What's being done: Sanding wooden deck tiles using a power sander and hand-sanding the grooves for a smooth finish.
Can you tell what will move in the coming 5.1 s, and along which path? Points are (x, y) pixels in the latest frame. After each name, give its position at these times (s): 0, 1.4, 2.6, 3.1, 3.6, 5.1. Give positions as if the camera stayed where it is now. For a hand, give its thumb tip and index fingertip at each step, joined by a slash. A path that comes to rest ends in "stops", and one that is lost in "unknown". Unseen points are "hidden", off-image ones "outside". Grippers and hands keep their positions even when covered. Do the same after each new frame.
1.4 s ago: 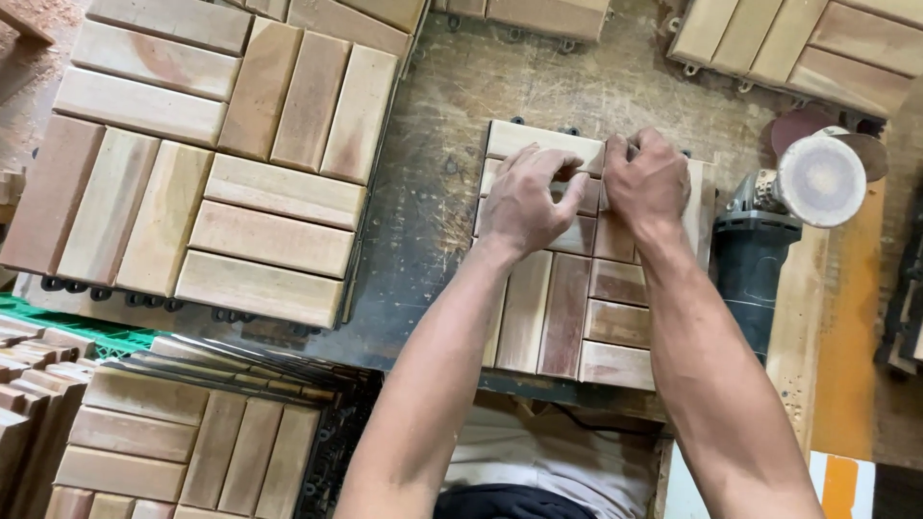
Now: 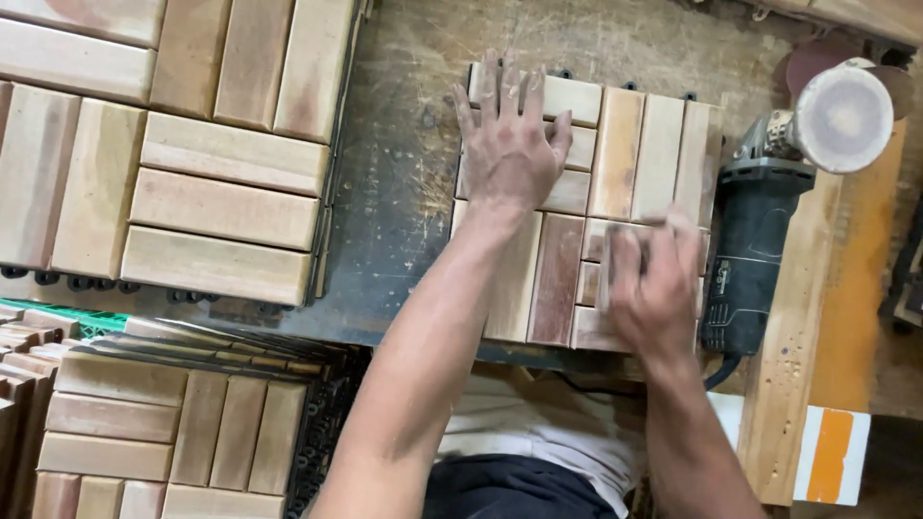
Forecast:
wooden slatted deck tile: (586, 218) (589, 218) (551, 216) (554, 206) (554, 206) hidden
folded piece of sandpaper: (607, 270) (587, 316) (539, 444) (565, 197) (547, 91) (578, 363)
left hand: (572, 119)/(541, 71) (570, 115)/(542, 67) (529, 149)/(478, 111) (517, 92)/(510, 76) (504, 80)/(498, 82) unknown
right hand: (627, 233)/(623, 247) (589, 298)/(603, 318) (545, 418)/(545, 421) (568, 180)/(583, 197) (549, 73)/(566, 80) (580, 341)/(597, 348)

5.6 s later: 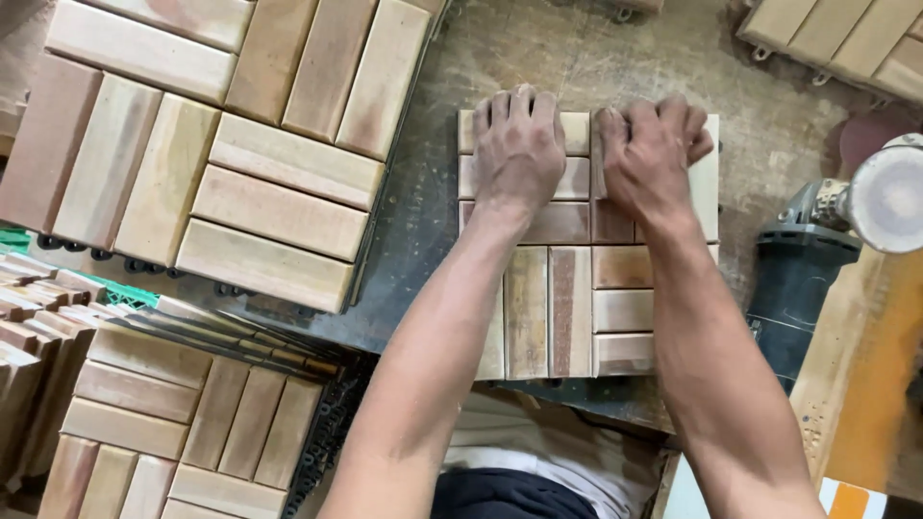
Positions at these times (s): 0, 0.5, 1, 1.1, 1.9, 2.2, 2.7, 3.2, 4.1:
wooden slatted deck tile: (591, 245) (589, 246) (587, 251) (589, 260) (605, 248) (604, 247) (603, 248) (602, 256) (589, 264)
folded piece of sandpaper: (598, 140) (594, 224) (595, 355) (596, 374) (618, 168) (612, 235) (596, 368) (660, 420) (563, 502)
left hand: (554, 109)/(546, 104) (557, 109)/(540, 107) (547, 146)/(504, 107) (534, 176)/(467, 123) (558, 153)/(512, 102) (558, 151)/(511, 103) (556, 153)/(508, 106) (549, 151)/(508, 101) (556, 178)/(538, 134)
right hand: (605, 113)/(619, 141) (601, 206)/(617, 228) (597, 340)/(611, 350) (596, 357)/(611, 366) (626, 139)/(639, 157) (620, 221)/(632, 243) (605, 346)/(619, 361) (683, 392)/(675, 410) (577, 471)/(566, 481)

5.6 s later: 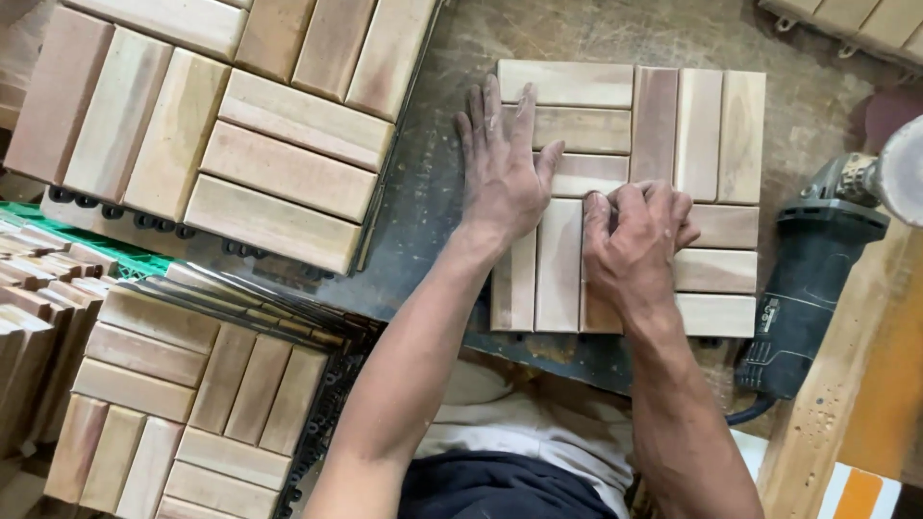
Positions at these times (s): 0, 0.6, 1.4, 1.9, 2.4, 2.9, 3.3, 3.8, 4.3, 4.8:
folded piece of sandpaper: (591, 216) (580, 330) (588, 232) (582, 296) (607, 311) (601, 269) (585, 231) (582, 330) (554, 268) (537, 260)
right hand: (594, 202)/(604, 224) (582, 312)/(598, 334) (587, 215)/(606, 238) (581, 283)/(597, 304) (598, 295)/(609, 286) (585, 266)/(590, 249) (577, 228)/(581, 209) (575, 328)/(579, 299) (557, 249)/(565, 233) (538, 235)/(555, 235)

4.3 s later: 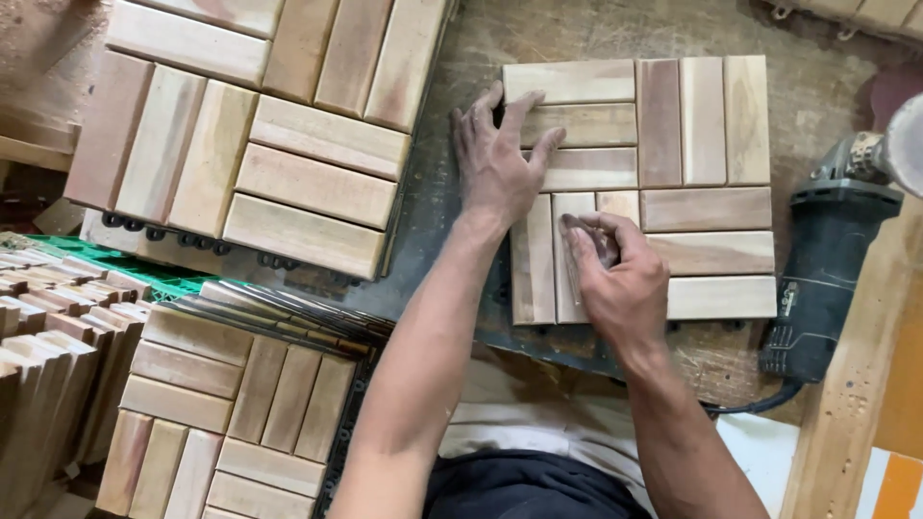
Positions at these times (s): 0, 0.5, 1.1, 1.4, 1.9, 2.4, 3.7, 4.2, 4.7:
wooden slatted deck tile: (639, 189) (636, 189) (635, 192) (637, 187) (637, 189) (636, 188) (636, 187) (635, 193) (600, 209)
folded piece of sandpaper: (571, 257) (554, 251) (562, 330) (557, 256) (552, 211) (555, 322) (578, 369) (710, 317) (628, 403)
left hand: (561, 132)/(540, 98) (560, 130)/(538, 95) (560, 131)/(537, 95) (557, 129)/(536, 94) (556, 127)/(536, 95) (555, 129)/(537, 97) (547, 126)/(534, 96) (547, 196)/(498, 148) (556, 153)/(513, 118)
right hand: (573, 237)/(580, 222) (554, 226)/(571, 226) (553, 319)/(569, 305) (556, 248)/(570, 250) (552, 195)/(562, 199) (552, 308)/(565, 302) (580, 356)/(581, 347) (743, 286)/(750, 292) (648, 374)/(648, 364)

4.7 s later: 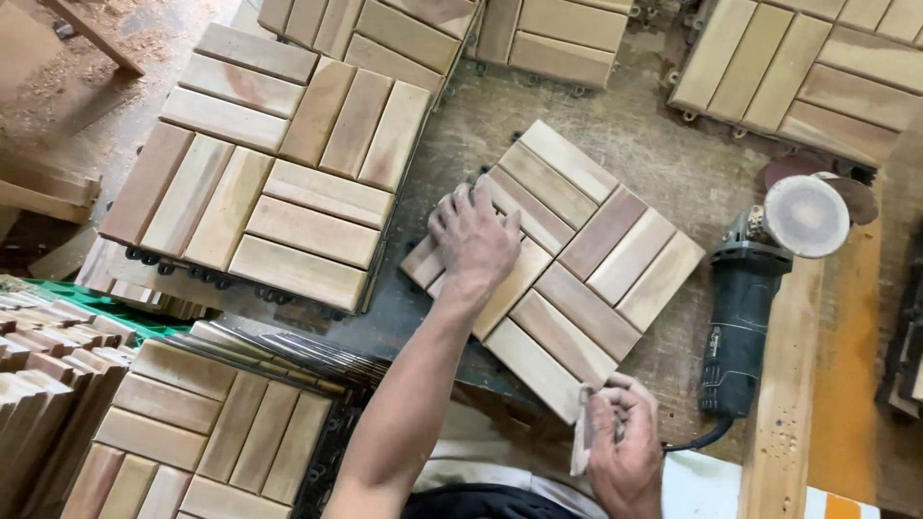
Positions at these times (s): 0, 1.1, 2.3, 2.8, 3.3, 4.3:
wooden slatted deck tile: (554, 259) (585, 224) stops
folded piece of sandpaper: (581, 432) (569, 279) (562, 361) (568, 273) (552, 241) (563, 347)
left hand: (518, 214)/(485, 186) (528, 181)/(500, 148) stops
right hand: (597, 404)/(599, 397) (574, 252)/(585, 241) (562, 340)/(570, 336) (568, 257)/(577, 264) (544, 240)/(553, 238) (556, 352)/(559, 320)

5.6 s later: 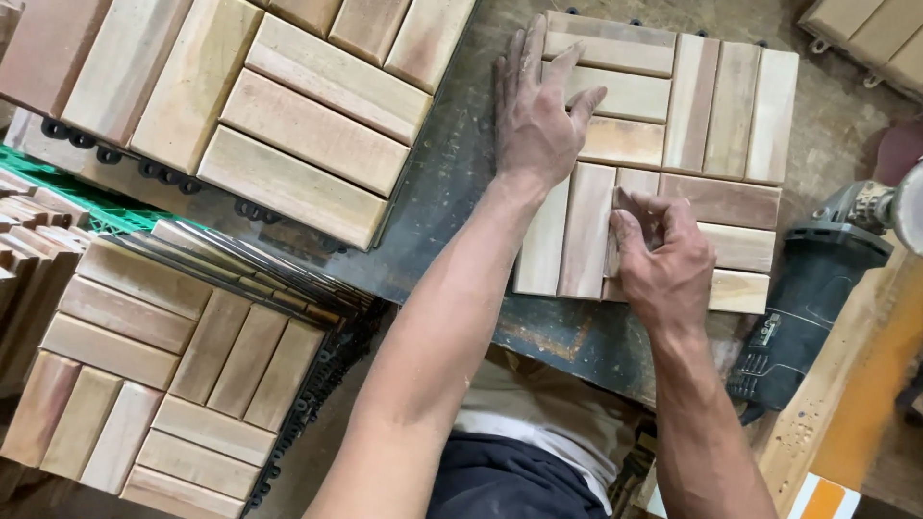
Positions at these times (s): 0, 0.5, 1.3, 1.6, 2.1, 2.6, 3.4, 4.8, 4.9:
folded piece of sandpaper: (614, 231) (601, 314) (622, 198) (616, 244) (601, 351) (572, 191) (557, 316) (559, 299) (555, 330)
right hand: (620, 216)/(635, 202) (608, 304)/(627, 285) (631, 173)/(637, 168) (627, 223)/(625, 207) (612, 334)/(614, 309) (585, 165)/(580, 151) (562, 299)/(566, 278) (560, 285)/(559, 260) (556, 313)/(557, 287)

